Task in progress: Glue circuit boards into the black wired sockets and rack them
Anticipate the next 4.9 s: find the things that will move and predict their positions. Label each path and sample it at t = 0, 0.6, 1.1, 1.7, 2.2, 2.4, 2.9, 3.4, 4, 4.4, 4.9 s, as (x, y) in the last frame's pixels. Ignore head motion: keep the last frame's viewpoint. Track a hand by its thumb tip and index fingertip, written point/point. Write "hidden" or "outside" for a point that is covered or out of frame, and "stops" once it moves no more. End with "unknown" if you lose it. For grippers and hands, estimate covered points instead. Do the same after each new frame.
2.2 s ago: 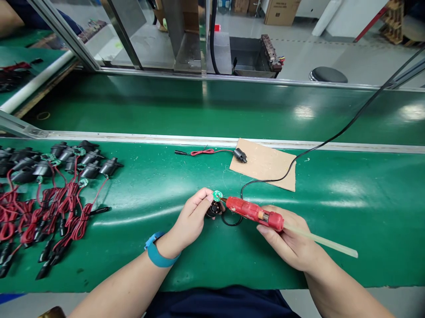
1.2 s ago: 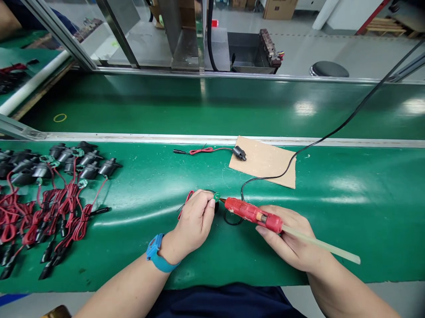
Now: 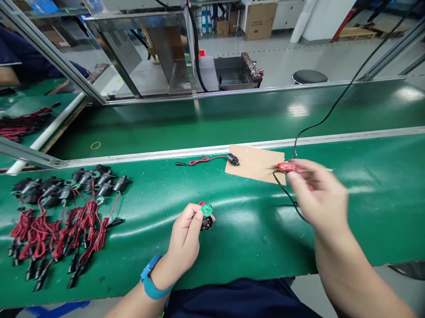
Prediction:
black socket with red wires and green board: (207, 221) (201, 245) (206, 251) (210, 263) (213, 260) (215, 256) (214, 256) (215, 259) (212, 268) (208, 272) (211, 268)
left hand: (201, 213)/(209, 219) (197, 230)/(203, 241) (204, 234)/(208, 247) (206, 238)/(220, 258) (215, 264)/(220, 260) (216, 261)/(219, 261) (216, 261)/(220, 252) (215, 264)/(219, 253) (215, 272)/(218, 261) (209, 275)/(216, 265) (215, 269)/(218, 256)
right hand: (284, 180)/(286, 169) (238, 201)/(237, 206) (215, 238)/(216, 246) (227, 265)/(228, 275) (227, 262)/(231, 272) (226, 258)/(229, 267) (231, 256)/(236, 268) (230, 258)/(229, 265) (226, 274)/(229, 279) (217, 275)/(219, 284) (233, 253)/(233, 263)

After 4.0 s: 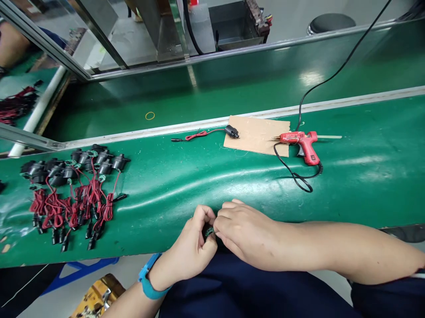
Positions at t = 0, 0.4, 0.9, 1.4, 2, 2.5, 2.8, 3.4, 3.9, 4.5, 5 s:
black socket with red wires and green board: (209, 232) (205, 235) (208, 232) (206, 225) (200, 224) (199, 224) (194, 218) (214, 218) (212, 215) (198, 235) (144, 289)
left hand: (212, 235)/(215, 226) (206, 238)/(213, 229) (212, 233)/(215, 222) (208, 231)/(212, 213) (204, 226)/(204, 209) (202, 223)/(203, 207) (199, 217)/(198, 200) (206, 214)/(210, 187) (219, 215)/(222, 211) (205, 243)/(208, 227) (148, 295)/(139, 273)
right hand: (222, 236)/(225, 241) (213, 237)/(216, 244) (228, 219)/(228, 227) (215, 230)/(222, 234) (226, 178)/(231, 182) (227, 187)/(226, 191) (231, 182)/(228, 165) (211, 227)/(209, 209) (214, 221)/(211, 209) (217, 243)/(210, 220) (169, 241)/(164, 238)

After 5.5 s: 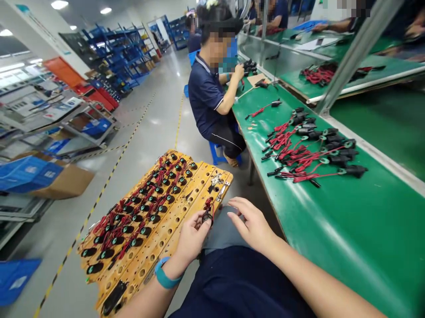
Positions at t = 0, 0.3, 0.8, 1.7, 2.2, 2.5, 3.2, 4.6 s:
black socket with red wires and green board: (207, 218) (196, 209) (146, 255) (117, 250) (132, 241) (165, 232) (218, 231) (184, 248)
left hand: (214, 220)/(211, 215) (202, 209)/(201, 208) (144, 253)/(151, 249) (115, 255)/(122, 248) (133, 243)/(132, 240) (158, 232)/(169, 234) (221, 240)/(217, 235) (182, 247)/(189, 246)
right hand: (232, 215)/(227, 205) (205, 206)/(200, 204) (214, 214)/(212, 207) (218, 218)/(222, 214) (216, 219)/(219, 215) (204, 224)/(198, 213) (229, 229)/(217, 222) (223, 232)/(214, 223)

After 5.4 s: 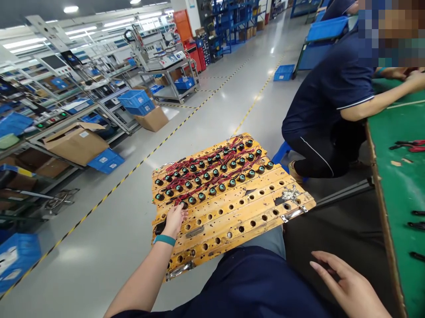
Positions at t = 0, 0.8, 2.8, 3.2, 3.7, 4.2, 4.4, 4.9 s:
left hand: (183, 203)/(184, 203) (181, 207)/(181, 207) (376, 241)/(379, 235) outside unknown
right hand: (314, 266)/(312, 257) (305, 267)/(305, 260) outside outside outside unknown

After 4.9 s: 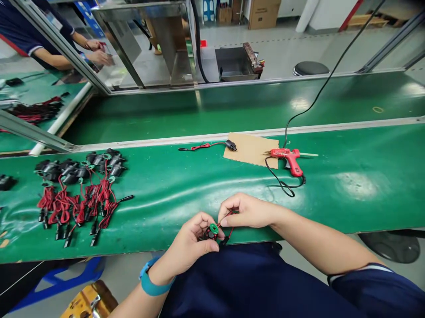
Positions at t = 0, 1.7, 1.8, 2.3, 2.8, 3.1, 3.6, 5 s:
red hot glue gun: (288, 156) (290, 157) (290, 158) (299, 150) (292, 141) (283, 148) (290, 151) (252, 171)
black socket with red wires and green board: (209, 232) hidden (191, 196) (223, 171) (226, 162) (243, 163) (252, 174) (220, 180)
right hand: (221, 227)/(221, 229) (288, 160)/(298, 165) (286, 164)/(299, 167) (299, 157)/(294, 159) (293, 150)/(289, 151) (280, 156)/(276, 157) (292, 160)/(285, 161) (254, 179)/(253, 187)

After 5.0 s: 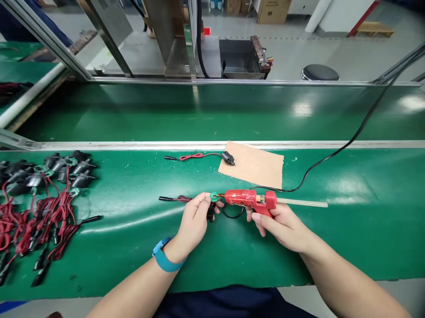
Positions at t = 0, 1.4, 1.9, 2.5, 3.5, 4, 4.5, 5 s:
red hot glue gun: (252, 201) (249, 206) (247, 211) (251, 211) (290, 178) stops
black socket with red wires and green board: (211, 210) (216, 204) (215, 203) (214, 203) (209, 214) (196, 229) (198, 237) (200, 246)
left hand: (213, 195)/(220, 203) (212, 199)/(216, 210) (212, 201)/(216, 210) (211, 202)/(216, 206) (207, 202)/(217, 208) (197, 214)/(205, 222) (197, 222)/(206, 232) (196, 235)/(213, 236)
right hand: (254, 215)/(253, 222) (253, 221)/(253, 227) (251, 223)/(256, 230) (255, 223)/(259, 230) (268, 197)/(268, 180) (214, 215)/(212, 224) (227, 197)/(222, 192) (216, 246)/(216, 248)

